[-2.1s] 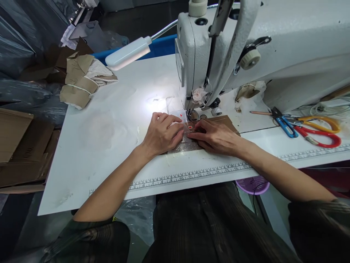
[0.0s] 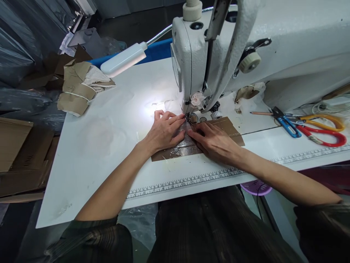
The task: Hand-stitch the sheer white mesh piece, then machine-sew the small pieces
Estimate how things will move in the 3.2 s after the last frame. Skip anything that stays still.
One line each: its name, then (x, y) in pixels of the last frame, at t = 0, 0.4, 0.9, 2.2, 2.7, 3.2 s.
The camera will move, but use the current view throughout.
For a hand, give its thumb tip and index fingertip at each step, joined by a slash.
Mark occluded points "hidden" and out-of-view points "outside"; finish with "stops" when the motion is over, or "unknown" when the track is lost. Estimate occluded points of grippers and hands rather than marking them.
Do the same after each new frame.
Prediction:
left hand: (183, 132)/(188, 123) (183, 131)/(186, 123) (183, 140)/(187, 141) (184, 142)/(187, 141) (186, 139)/(187, 132) (186, 137)/(187, 128)
right hand: (198, 139)/(190, 136) (198, 138)/(189, 134) (198, 138)/(189, 133) (196, 137)/(188, 132) (196, 134)/(189, 129) (196, 133)/(189, 127)

